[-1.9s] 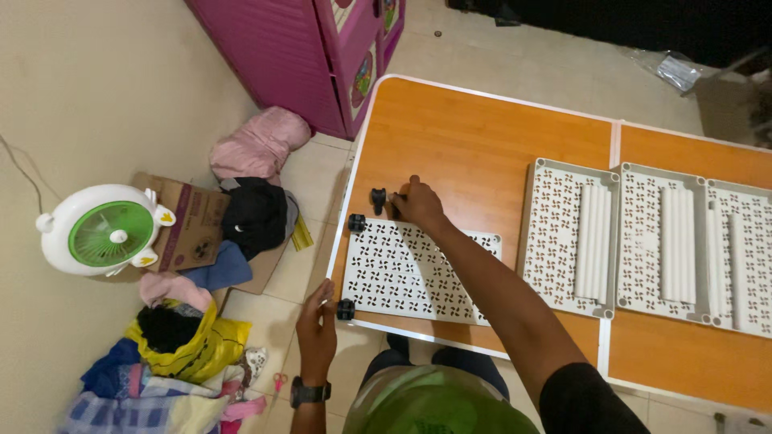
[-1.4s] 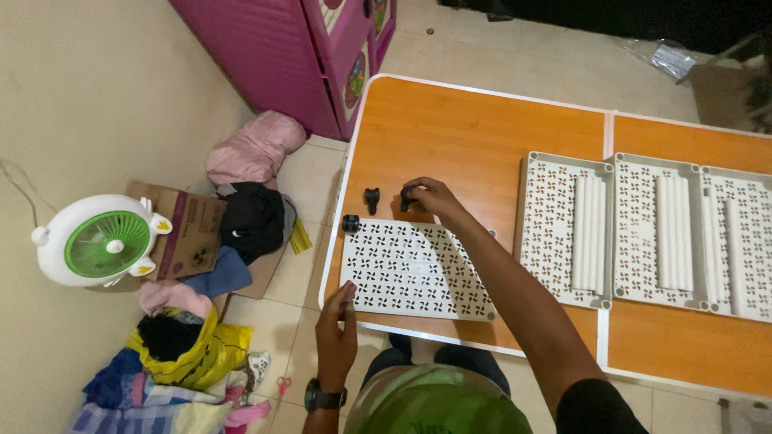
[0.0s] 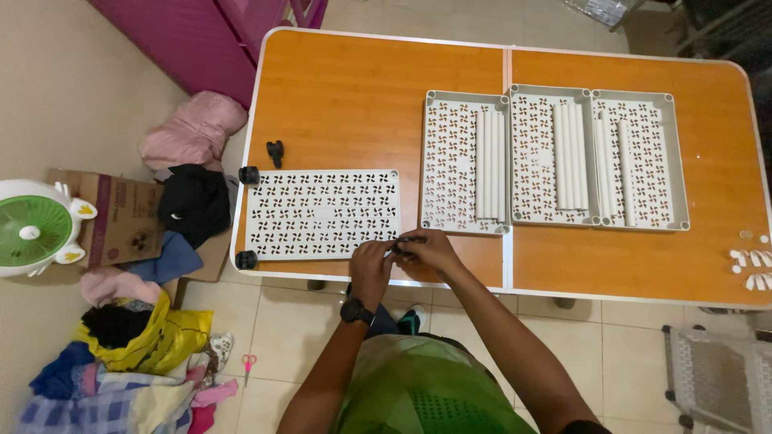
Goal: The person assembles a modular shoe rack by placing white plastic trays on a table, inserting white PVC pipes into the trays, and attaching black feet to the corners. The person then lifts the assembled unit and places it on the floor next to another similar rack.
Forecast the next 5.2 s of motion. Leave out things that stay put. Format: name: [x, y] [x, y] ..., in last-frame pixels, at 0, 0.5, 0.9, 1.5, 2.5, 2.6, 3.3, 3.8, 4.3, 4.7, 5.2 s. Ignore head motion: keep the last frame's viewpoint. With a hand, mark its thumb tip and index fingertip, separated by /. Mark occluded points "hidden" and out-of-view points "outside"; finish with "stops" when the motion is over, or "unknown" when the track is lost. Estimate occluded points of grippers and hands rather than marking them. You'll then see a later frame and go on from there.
white perforated plastic tray: [323, 215] [325, 215] [325, 214] [325, 214] [324, 223] [324, 221] [332, 231] [327, 229] [369, 211] [370, 184] [372, 172]
black caster wheel: [402, 247] [407, 245] [407, 248] [402, 248] [404, 254] [404, 251] [396, 275] [367, 300] [340, 295] [321, 253] [312, 237]
left hand: [392, 254]/[393, 242] [397, 254]/[397, 241] [396, 259]/[393, 240] [395, 261]/[396, 242] [393, 267]/[394, 259] [393, 267]/[395, 257] [333, 288]/[310, 282] [341, 281]/[306, 265] [347, 244]/[321, 218] [331, 202]/[326, 178] [305, 159]/[286, 158]
right hand: [402, 244]/[400, 242] [410, 241]/[407, 238] [411, 243]/[409, 240] [403, 248]/[408, 237] [401, 262]/[399, 255] [401, 263]/[398, 255] [391, 211]/[390, 187] [397, 225]/[401, 207] [416, 253]/[429, 244] [406, 242]/[418, 227] [402, 238]/[415, 221]

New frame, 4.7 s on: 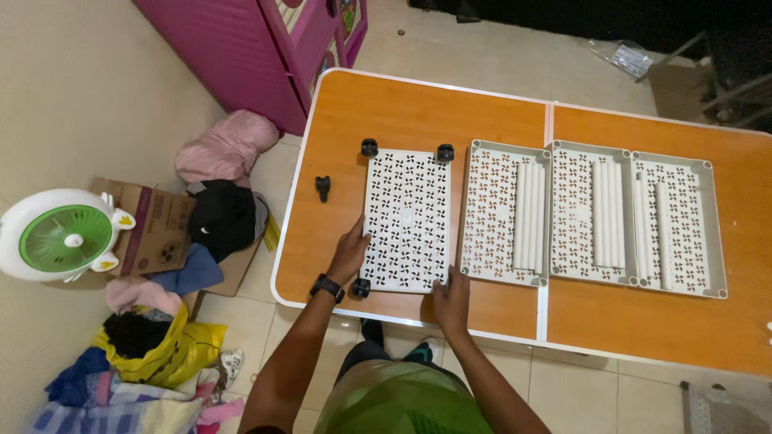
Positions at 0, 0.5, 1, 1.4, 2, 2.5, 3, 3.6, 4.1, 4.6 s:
black caster wheel: [361, 288] [354, 272] stops
black caster wheel: [322, 187] [335, 182] [356, 195] [441, 269] [443, 283] [439, 285] [445, 283] [446, 286] stops
left hand: [369, 235]/[366, 212] [346, 190]/[328, 188] [360, 208]/[352, 197] [435, 279]/[435, 263] [434, 293]/[434, 279] [432, 293]/[433, 280] [431, 292]/[433, 284] stops
right hand: [436, 281]/[449, 267] [432, 276]/[446, 260] [447, 265]/[457, 252] [453, 266]/[449, 259] [452, 279]/[453, 278] [442, 284]/[447, 283] [438, 286]/[435, 282] [435, 287]/[432, 284] stops

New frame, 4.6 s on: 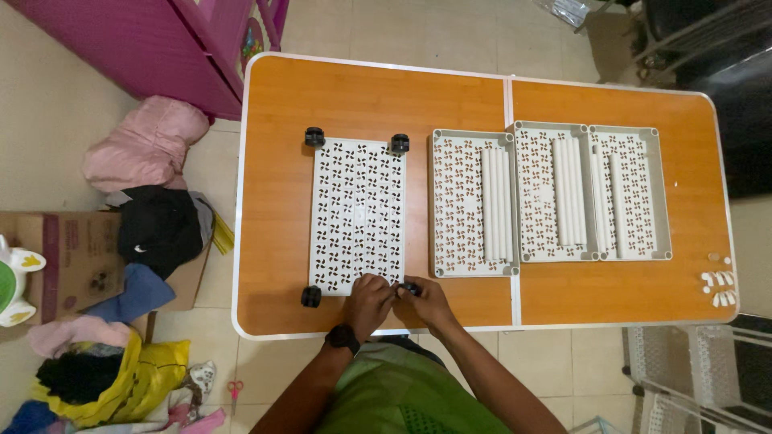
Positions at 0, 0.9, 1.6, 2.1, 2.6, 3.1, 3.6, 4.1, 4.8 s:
white perforated plastic tray: [358, 217] [354, 207] [355, 209] [349, 200] [318, 212] [336, 205] [344, 206] [344, 206] [345, 192]
black caster wheel: [311, 297] [297, 283] [323, 291] [343, 296] [364, 288] [383, 280] [402, 272] stops
black caster wheel: [411, 288] [393, 288] [394, 287] [369, 298] [308, 316] [297, 290] [295, 280] stops
white PVC pipe: [487, 203] [487, 203] [487, 203] [487, 203] [487, 203] [487, 203] [487, 203] [476, 187] [498, 211]
left hand: [393, 298]/[397, 290] [375, 300]/[383, 278] [321, 249]/[299, 230] [319, 243]/[324, 234] [307, 242]/[307, 223] [293, 234]/[296, 218] [284, 228]/[275, 208] [374, 275]/[370, 256] [397, 280]/[384, 260]
right hand: [400, 292]/[399, 284] [400, 270]/[396, 270] [406, 256]/[402, 242] [387, 252]/[388, 231] [326, 280]/[324, 253] [392, 265]/[401, 243] [412, 262]/[421, 249] [468, 232]/[477, 234] [450, 240]/[459, 228]

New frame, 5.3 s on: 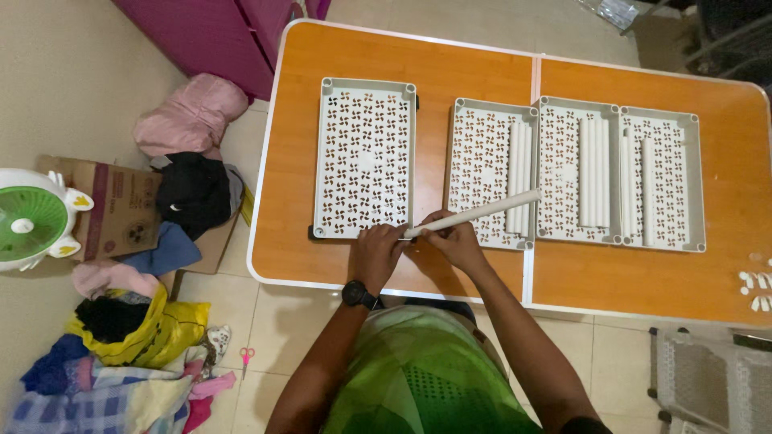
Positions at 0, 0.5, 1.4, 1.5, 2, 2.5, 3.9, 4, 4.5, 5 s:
white PVC pipe: [473, 213] [443, 218] [430, 232] [431, 234] [430, 225] [423, 228] [425, 227] [426, 228] [423, 229] [416, 231]
left hand: [407, 242]/[406, 225] [403, 242]/[406, 224] [401, 245]/[402, 240] [402, 244]/[403, 239] [399, 248]/[402, 236] [402, 247]/[403, 236] [397, 250]/[399, 233] [397, 245]/[399, 234] [393, 246]/[397, 239] [407, 244]/[403, 224]
right hand: [424, 231]/[426, 227] [414, 239]/[414, 232] [410, 245]/[401, 234] [409, 249]/[406, 236] [403, 246]/[411, 236] [412, 243]/[406, 234] [394, 240]/[419, 239] [395, 232]/[415, 239] [402, 219]/[409, 237] [408, 252]/[420, 220]

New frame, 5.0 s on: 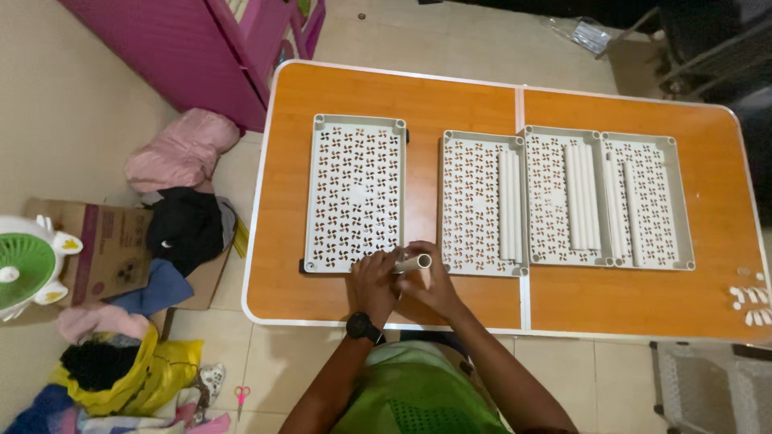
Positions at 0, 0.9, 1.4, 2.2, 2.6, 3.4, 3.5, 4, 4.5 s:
white perforated plastic tray: [357, 195] [335, 199] [323, 197] [351, 206] stops
black caster wheel: hidden [332, 289] [286, 279] [284, 260] [283, 252] stops
white PVC pipe: [413, 264] [303, 289] [238, 258] [239, 228] stops
white PVC pipe: [504, 205] [503, 191] [521, 199] [513, 228] [496, 238] [482, 239] [477, 238] [471, 243] [449, 245]
left hand: [402, 274]/[398, 254] [319, 293]/[329, 280] [289, 270]/[247, 233] [275, 249]/[246, 234] [396, 274]/[387, 256] [428, 261]/[430, 243] [427, 261]/[431, 243] [424, 262]/[426, 247] [418, 261]/[421, 250]
right hand: [404, 283]/[415, 250] [491, 232]/[503, 233] [483, 227]/[495, 219] [460, 243]/[472, 233] [447, 247]/[456, 238] [438, 253]/[443, 246] [435, 253]/[442, 249] [430, 255]/[431, 254] [421, 253]/[425, 250]

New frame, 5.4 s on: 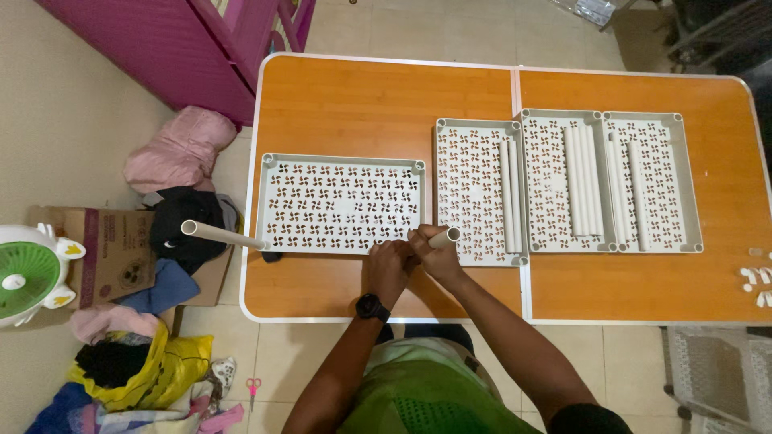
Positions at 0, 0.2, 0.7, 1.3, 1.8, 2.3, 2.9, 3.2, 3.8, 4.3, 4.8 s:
white perforated plastic tray: [341, 205] [342, 206] [343, 206] [340, 204] [333, 205] [343, 191] [357, 186] stops
black caster wheel: [271, 257] [271, 257] [271, 257] [271, 257] [271, 257] [264, 185] [298, 133] [311, 126] stops
black caster wheel: hidden hidden hidden hidden hidden hidden [397, 119] [412, 128] stops
white PVC pipe: [223, 235] [223, 235] [223, 235] [223, 235] [223, 235] [225, 133] [289, 72] [306, 63] [299, 67] stops
white PVC pipe: [442, 239] [444, 247] [442, 248] [438, 245] [425, 248] [370, 272] [310, 257] [289, 255] stops
white PVC pipe: [507, 197] [507, 197] [507, 197] [507, 197] [507, 197] [507, 197] [507, 197] [507, 197] [513, 181] [495, 178] [472, 231]
left hand: [417, 257]/[415, 258] [415, 258]/[415, 256] [407, 261]/[408, 256] [410, 258]/[408, 258] [409, 256]/[407, 246] [374, 283]/[364, 274] [327, 272]/[318, 242] [313, 271]/[299, 247] [392, 291]/[389, 277] [405, 269]/[396, 255] [402, 271]/[399, 254]
right hand: [410, 234]/[427, 252] [415, 234]/[429, 255] [410, 267]/[437, 259] [411, 237]/[425, 255] [395, 266]/[407, 249] [421, 204]/[420, 186] [406, 246]/[407, 241] [397, 260]/[406, 241] [502, 219]/[511, 215] [486, 216]/[488, 212] [427, 225]/[436, 241]

